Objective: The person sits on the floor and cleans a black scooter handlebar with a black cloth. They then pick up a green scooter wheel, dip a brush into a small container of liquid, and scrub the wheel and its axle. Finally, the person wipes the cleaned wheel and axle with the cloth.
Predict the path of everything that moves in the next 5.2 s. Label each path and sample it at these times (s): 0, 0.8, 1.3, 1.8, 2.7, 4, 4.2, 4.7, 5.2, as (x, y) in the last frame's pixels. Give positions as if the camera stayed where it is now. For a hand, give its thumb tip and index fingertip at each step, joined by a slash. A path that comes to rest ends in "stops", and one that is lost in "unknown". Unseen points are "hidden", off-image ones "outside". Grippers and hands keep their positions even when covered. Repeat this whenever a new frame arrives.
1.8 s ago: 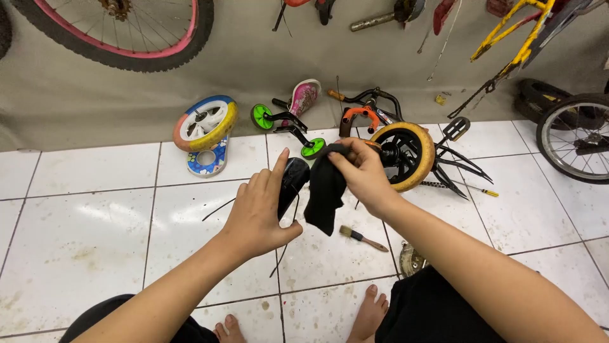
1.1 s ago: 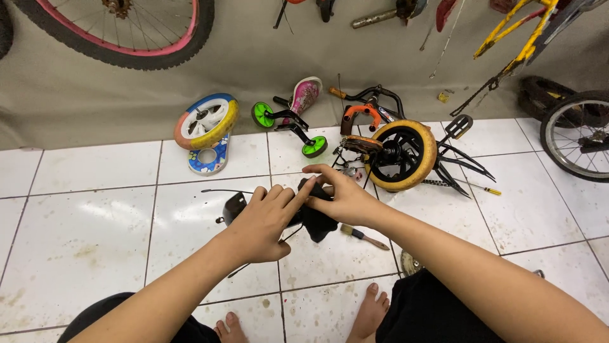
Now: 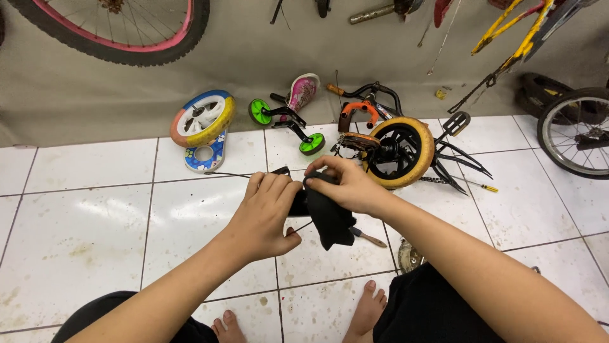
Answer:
black curved fender with wire stays: (293, 198) (294, 179) (288, 172) (304, 141) (277, 148) (269, 153) (281, 154) (294, 158) (306, 134)
black cloth: (330, 214) (326, 215) (327, 220) (325, 211) (332, 196) (312, 211) (315, 209) (324, 193) (327, 194)
left hand: (288, 231)/(301, 186) (280, 222)/(302, 175) (279, 217)/(314, 186) (296, 218)/(306, 174) (260, 152)/(255, 158) (269, 178)/(241, 141) (258, 174)/(257, 143) (300, 229)/(306, 238) (259, 163)/(255, 159)
right hand: (314, 184)/(308, 175) (312, 195)/(302, 181) (318, 191)/(307, 176) (315, 180)/(308, 155) (330, 174)/(328, 161) (309, 200)/(292, 166) (314, 192)/(299, 161) (321, 181)/(310, 172) (327, 176)/(311, 169)

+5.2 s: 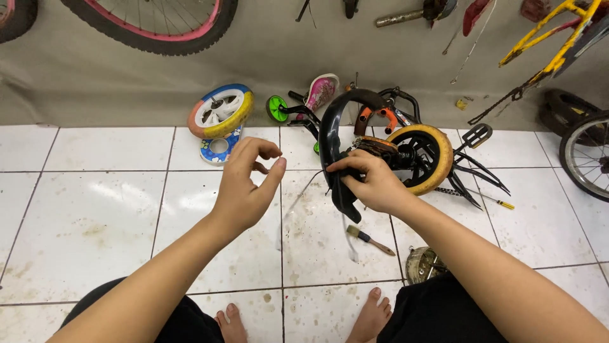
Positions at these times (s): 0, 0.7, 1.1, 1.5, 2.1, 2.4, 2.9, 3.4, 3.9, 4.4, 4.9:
black curved fender with wire stays: (330, 133) (313, 144) (308, 153) (308, 154) (314, 174) (316, 188) (317, 159) (314, 181) (307, 186) (310, 180) (316, 174)
black cloth: (345, 195) (320, 217) (323, 218) (326, 196) (326, 199) (328, 195) (352, 166) (340, 197) (315, 186) (321, 188) (331, 173)
left hand: (284, 158)/(280, 154) (345, 220)/(310, 173) (346, 217)/(308, 176) (341, 218)/(303, 174) (333, 228)/(307, 181) (323, 220)/(307, 180) (322, 209)/(300, 165) (321, 209)/(303, 158) (315, 212)/(305, 151) (316, 208)/(304, 148) (316, 203)/(303, 144)
right hand: (347, 177)/(331, 169) (324, 198)/(317, 161) (328, 185)/(324, 163) (332, 177)/(327, 159) (319, 189)/(322, 169) (326, 191)/(322, 177) (343, 152)/(348, 136) (328, 167)/(315, 155) (312, 183)/(304, 175) (316, 166)/(308, 159) (332, 152)/(322, 145)

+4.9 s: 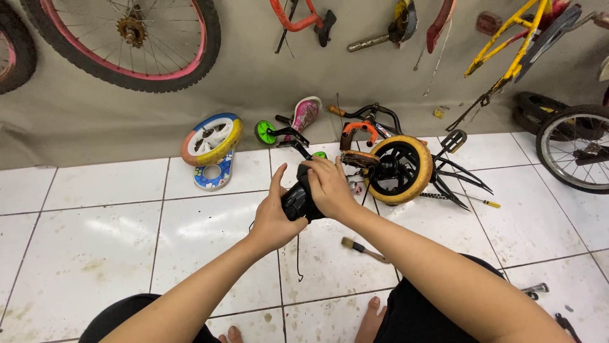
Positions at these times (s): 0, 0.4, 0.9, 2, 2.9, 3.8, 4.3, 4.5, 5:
black curved fender with wire stays: (298, 193) (297, 195) (291, 198) (290, 187) (289, 176) (332, 160) (318, 203) (299, 179) (306, 177)
black cloth: (310, 191) (314, 198) (306, 204) (305, 186) (324, 209) (317, 290) stops
left hand: (300, 221)/(283, 166) (299, 221)/(282, 164) (299, 221)/(285, 168) (292, 207)/(286, 168) (266, 202)/(269, 169) (300, 223)/(288, 174) (279, 212)/(278, 188) (267, 194)/(260, 171) (208, 188)/(193, 161)
right hand: (312, 171)/(303, 165) (311, 168)/(306, 166) (297, 182)/(292, 175) (304, 171)/(295, 155) (336, 183)/(333, 179) (324, 173)/(324, 164) (316, 188)/(310, 194) (317, 185)/(312, 185) (323, 192)/(329, 182)

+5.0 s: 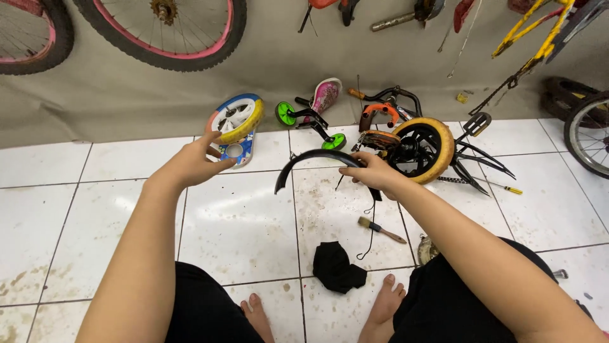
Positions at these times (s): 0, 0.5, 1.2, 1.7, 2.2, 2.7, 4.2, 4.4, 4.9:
black curved fender with wire stays: (325, 154) (302, 155) (277, 152) (279, 134) stops
green training wheel with black bracket: (333, 142) (333, 142) (333, 142) (327, 141) (337, 154) (317, 153) (298, 171) stops
wooden-handled paintbrush: (381, 230) (381, 230) (381, 230) hidden hidden hidden (360, 215) (363, 212) (356, 213)
left hand: (232, 162)/(218, 137) (240, 176)/(227, 157) (266, 184)/(262, 166) (274, 193)/(275, 178) (275, 192)/(276, 177) (293, 184)/(283, 161) (285, 181)/(276, 182) (282, 179)/(273, 177) (285, 179)/(275, 177)
right hand: (342, 172)/(347, 163) (325, 171)/(330, 183) (280, 173)/(293, 182) (311, 143)/(315, 130) (322, 161)/(323, 154) (305, 169)/(302, 158) (368, 225)/(368, 224) (369, 221)/(369, 218) (359, 217)/(360, 218)

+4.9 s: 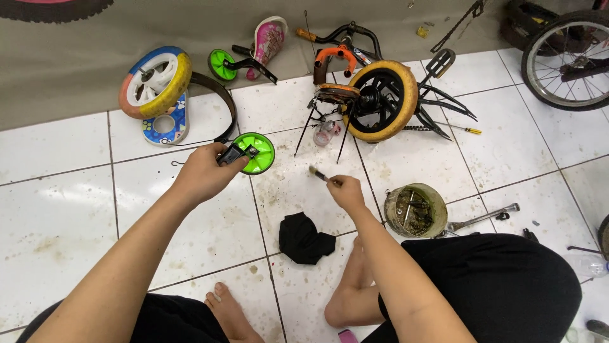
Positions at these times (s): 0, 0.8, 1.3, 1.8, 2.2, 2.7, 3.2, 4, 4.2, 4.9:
green training wheel with black bracket: (252, 153) (231, 156) (224, 149) (216, 175) (227, 152) (285, 101) (295, 173) (282, 189) (282, 196) (289, 201)
wooden-handled paintbrush: (326, 178) (319, 133) (314, 144) (311, 195) (327, 145) (303, 58) (272, 146) (333, 138) (307, 172) (300, 171)
small clear plastic cup: (324, 134) (326, 135) (325, 142) (321, 184) (322, 192) stops
left hand: (241, 162)/(229, 159) (245, 188)/(227, 182) (230, 194)/(222, 174) (231, 173)/(220, 162) (228, 146)/(218, 145) (253, 131)/(249, 136) (292, 179)/(286, 161) (249, 186)/(268, 164) (237, 187)/(271, 161) (248, 184)/(277, 165)
right hand: (330, 183)/(331, 182) (328, 148)/(327, 141) (324, 157)/(324, 152) (323, 199)/(324, 194) (328, 152)/(328, 156) (299, 83)/(325, 94) (279, 167)/(286, 161) (340, 115)/(341, 120) (317, 147)/(317, 153) (307, 147)/(312, 162)

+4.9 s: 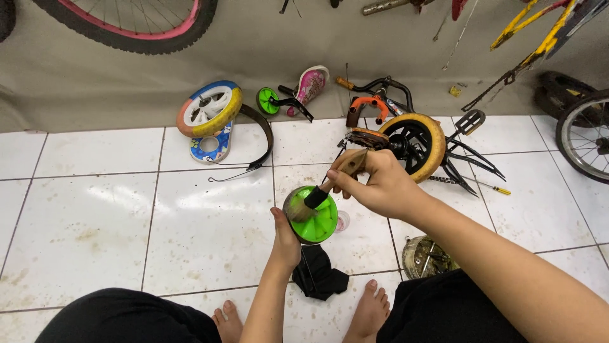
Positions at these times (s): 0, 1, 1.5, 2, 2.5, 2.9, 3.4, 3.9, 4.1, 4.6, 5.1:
green training wheel with black bracket: (311, 214) (309, 209) (302, 205) (297, 205) (290, 203) (289, 202) (289, 201) (301, 205) (304, 206) (304, 210) (301, 210)
wooden-handled paintbrush: (326, 187) (327, 177) (328, 176) (332, 172) (326, 185) (331, 189) (318, 201) (324, 182) (325, 180) stops
left hand: (271, 201)/(299, 189) (275, 203)/(319, 214) (263, 205)/(308, 221) (257, 207)/(303, 213) (250, 207)/(295, 198) (250, 207)/(289, 195) (248, 209)/(292, 197) (270, 212)/(307, 196) (278, 220)/(308, 196) (276, 220)/(305, 203) (268, 216)/(304, 199)
right hand: (332, 173)/(335, 187) (333, 164)/(336, 177) (336, 164)/(334, 172) (338, 166)/(340, 173) (335, 177)/(328, 180) (335, 180)/(332, 185) (325, 195)/(320, 198) (330, 175)/(325, 177) (328, 176)/(326, 176) (332, 174)/(329, 175) (330, 173)/(332, 179)

